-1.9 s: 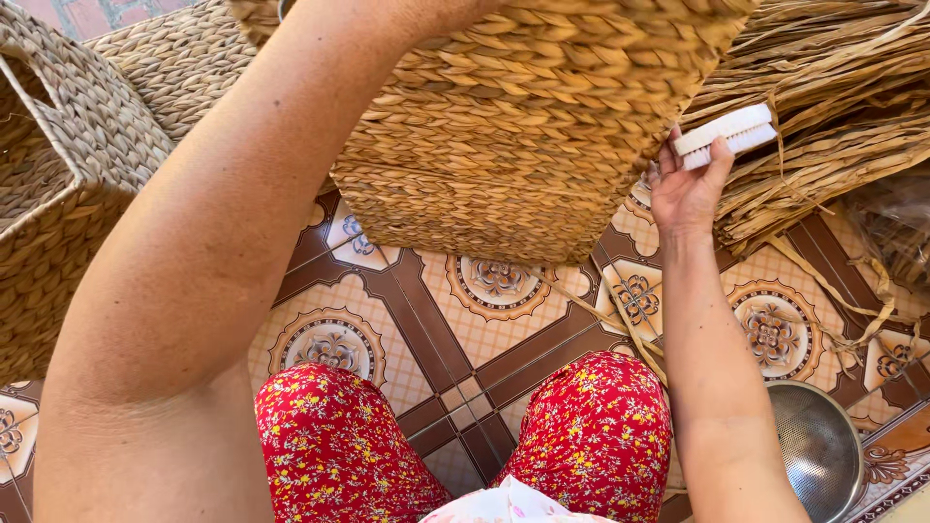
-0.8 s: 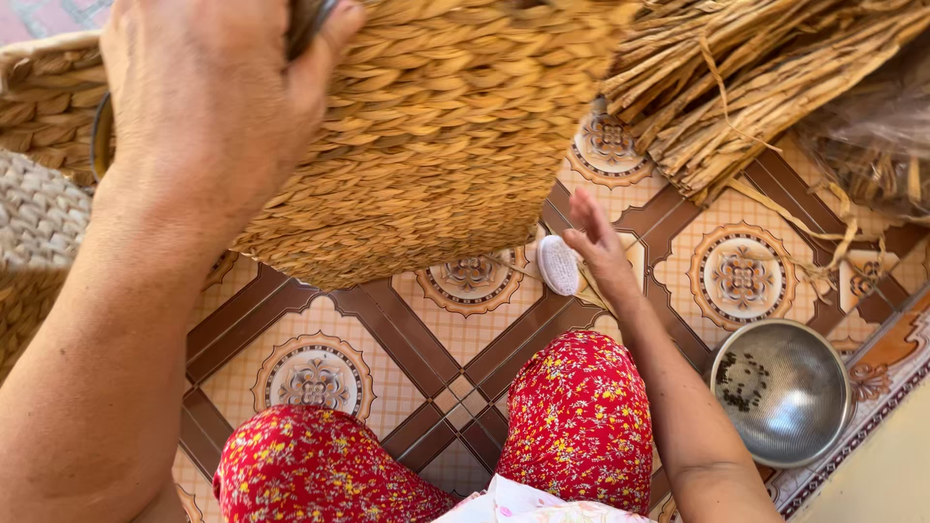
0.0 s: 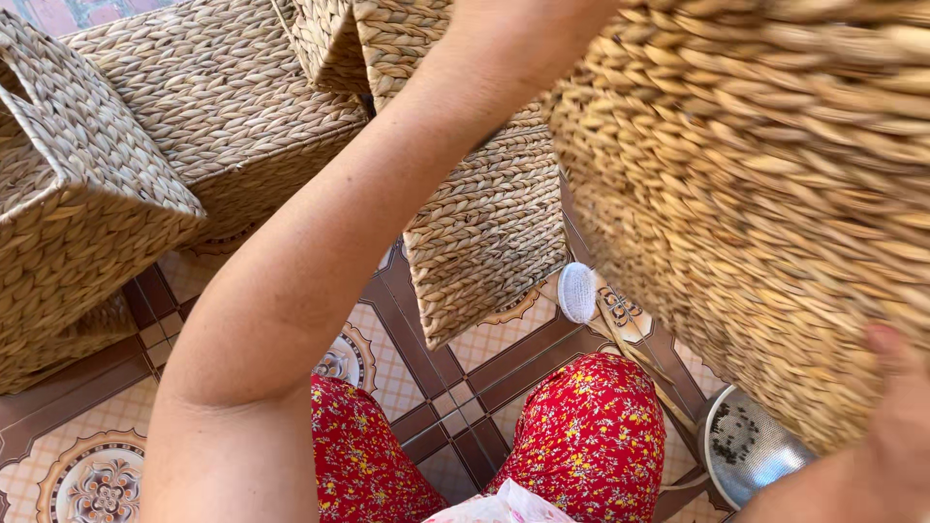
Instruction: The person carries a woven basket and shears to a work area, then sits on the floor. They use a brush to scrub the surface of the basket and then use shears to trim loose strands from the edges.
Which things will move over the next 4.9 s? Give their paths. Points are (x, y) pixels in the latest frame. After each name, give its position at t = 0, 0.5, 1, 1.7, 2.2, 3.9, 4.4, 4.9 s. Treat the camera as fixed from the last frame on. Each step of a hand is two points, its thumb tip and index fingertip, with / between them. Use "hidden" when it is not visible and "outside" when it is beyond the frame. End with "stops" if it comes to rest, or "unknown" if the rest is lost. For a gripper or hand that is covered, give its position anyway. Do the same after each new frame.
woven basket: (756, 203) (479, 158) (427, 170) (405, 176) (422, 190) (418, 210) (397, 198) (390, 202)
metal shears: hidden hidden (294, 196) (208, 179) (209, 158) (621, 224) (635, 299) (628, 313)
right hand: (864, 347)/(884, 340) (491, 283)/(476, 235) (384, 274)/(386, 247) (524, 103)/(543, 76) (554, 153)/(551, 168) (606, 231)/(615, 226) (605, 282)/(634, 268) (578, 309)/(607, 280)

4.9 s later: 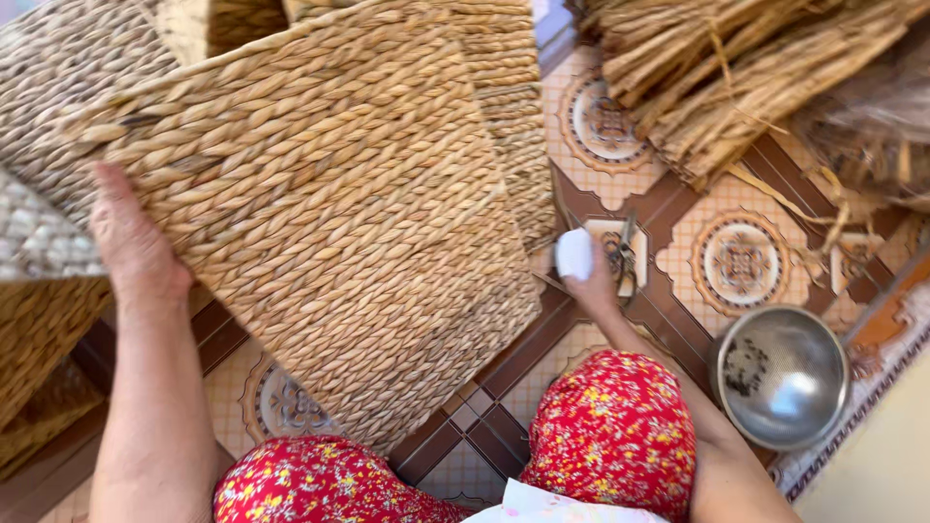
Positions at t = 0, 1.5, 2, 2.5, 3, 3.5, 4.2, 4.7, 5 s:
woven basket: (334, 218) (330, 225) (325, 234) (344, 223) (355, 223) (369, 228) (411, 194) (425, 211) (417, 208)
white scrub brush: (574, 256) (353, 333) (353, 333) (353, 333) (500, 332) (506, 355) (569, 218) (517, 194) (473, 223)
left hand: (96, 165)/(135, 146) (125, 175)/(134, 147) (143, 182)/(143, 159) (140, 191)/(139, 174) (146, 187)/(146, 173) (142, 172)/(144, 153) (158, 98)/(164, 76) (191, 71)/(212, 45) (157, 103)/(170, 64)
right hand: (568, 277)/(593, 240) (285, 100)/(279, 89) (186, 35)/(192, 56) (459, 132)/(454, 124) (520, 346)/(528, 298) (534, 371)/(525, 329) (575, 230)/(632, 184) (537, 175)/(562, 131) (504, 153)/(544, 89)

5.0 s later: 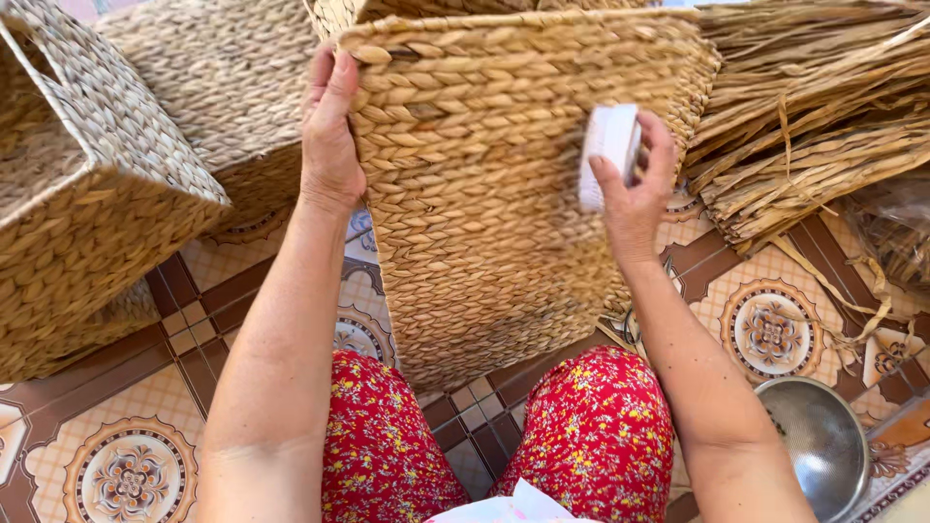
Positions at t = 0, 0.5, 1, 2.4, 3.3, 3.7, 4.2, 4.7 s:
woven basket: (509, 189) (515, 200) (521, 195) (499, 196) (508, 204) (549, 205) (554, 216) (561, 217)
white scrub brush: (610, 155) (552, 110) (557, 70) (637, 125) (676, 154) (511, 128) (511, 129) (515, 142)
left hand: (345, 61)/(359, 35) (351, 72)/(373, 51) (368, 65)/(384, 61) (341, 74)/(356, 79) (332, 77)/(372, 56) (388, 73)/(437, 55) (407, 83)/(454, 64) (413, 84)/(458, 65)
right hand: (586, 163)/(633, 116) (531, 130)/(596, 73) (535, 118)/(585, 54) (601, 129)/(672, 86) (706, 148)/(706, 132) (525, 170)/(590, 110) (529, 145)/(605, 89) (514, 167)/(566, 114)

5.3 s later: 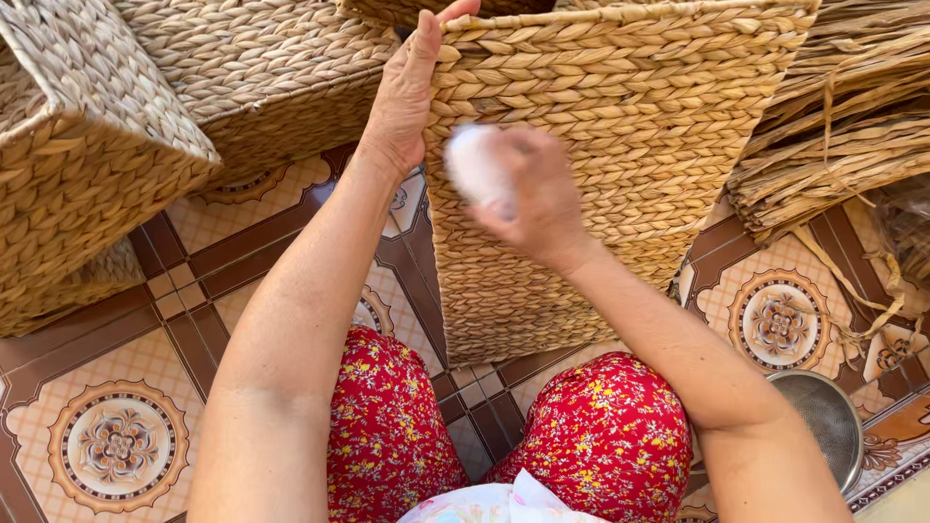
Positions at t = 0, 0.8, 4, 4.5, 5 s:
woven basket: (581, 174) (556, 188) hidden hidden (450, 140)
white scrub brush: (481, 169) (547, 180) (690, 182) (634, 139) (621, 104)
left hand: (421, 25)/(470, 8) (406, 43)/(431, 32) unknown
right hand: (486, 197)/(507, 136) (532, 204)/(562, 155) (696, 187)/(722, 150) (638, 142)/(667, 101) (611, 112)/(658, 72)

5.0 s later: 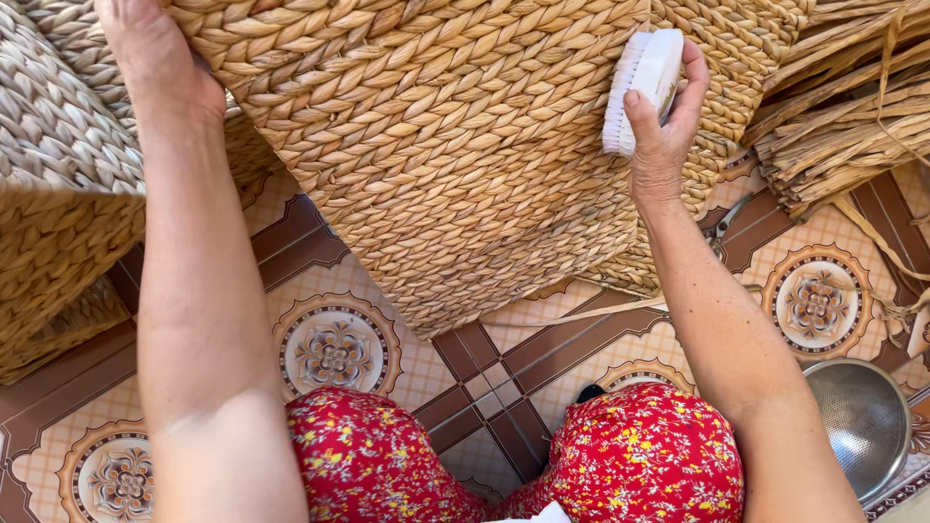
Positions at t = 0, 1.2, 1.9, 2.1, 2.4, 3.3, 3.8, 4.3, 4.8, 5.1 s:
woven basket: (443, 145) (469, 147) (492, 155) (466, 158) (476, 143) (437, 146) (446, 143) (457, 137) (452, 146) (437, 144)
white scrub brush: (642, 90) (607, 109) (385, 193) (465, 118) (335, 172) (546, 119) (552, 135) (372, 198) (421, 197) (472, 177)
left hand: outside (320, 169)/(336, 148) (311, 172)/(338, 141) (311, 174)/(337, 145) (290, 142)/(313, 119) (252, 140)/(278, 112) (282, 157)/(305, 137) (289, 143)/(312, 130) (277, 135)/(302, 117) (260, 130)/(289, 114)
right hand: (631, 103)/(686, 47) (567, 146)/(635, 98) (417, 230)/(405, 157) (463, 157)/(485, 81) (359, 224)/(361, 120) (520, 158)/(568, 87) (537, 169)/(580, 106) (383, 247)/(394, 160) (431, 236)/(439, 172) (476, 212)/(486, 148)

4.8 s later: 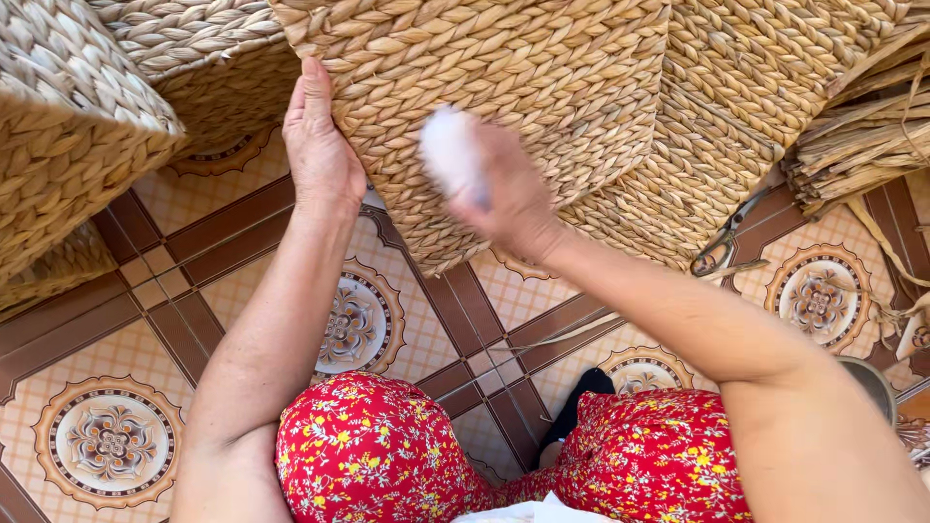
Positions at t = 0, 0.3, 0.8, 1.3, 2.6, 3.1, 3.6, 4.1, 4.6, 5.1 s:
woven basket: (494, 102) (477, 97) (486, 94) (471, 93) (466, 117) (457, 99) (472, 88) (455, 84) (464, 104) (461, 109)
white scrub brush: (455, 155) (507, 139) (549, 115) (626, 78) (539, 143) (522, 150) (424, 213) (485, 165) (487, 154) (521, 145)
left hand: (307, 68)/(333, 52) (287, 60)/(318, 47) (330, 129)/(350, 135) (333, 127)/(357, 114) (316, 112)/(343, 88) (302, 92)/(332, 62) (311, 84)/(346, 57) (309, 90)/(339, 67) (320, 93)/(353, 68) (316, 93)/(351, 72)
right hand: (459, 200)/(480, 128) (505, 179)/(528, 107) (524, 165)/(577, 82) (588, 116)/(662, 52) (536, 182)/(581, 113) (526, 188)/(560, 123) (450, 246)/(455, 167) (474, 206)/(511, 130) (469, 200)/(506, 125) (497, 183)/(539, 109)

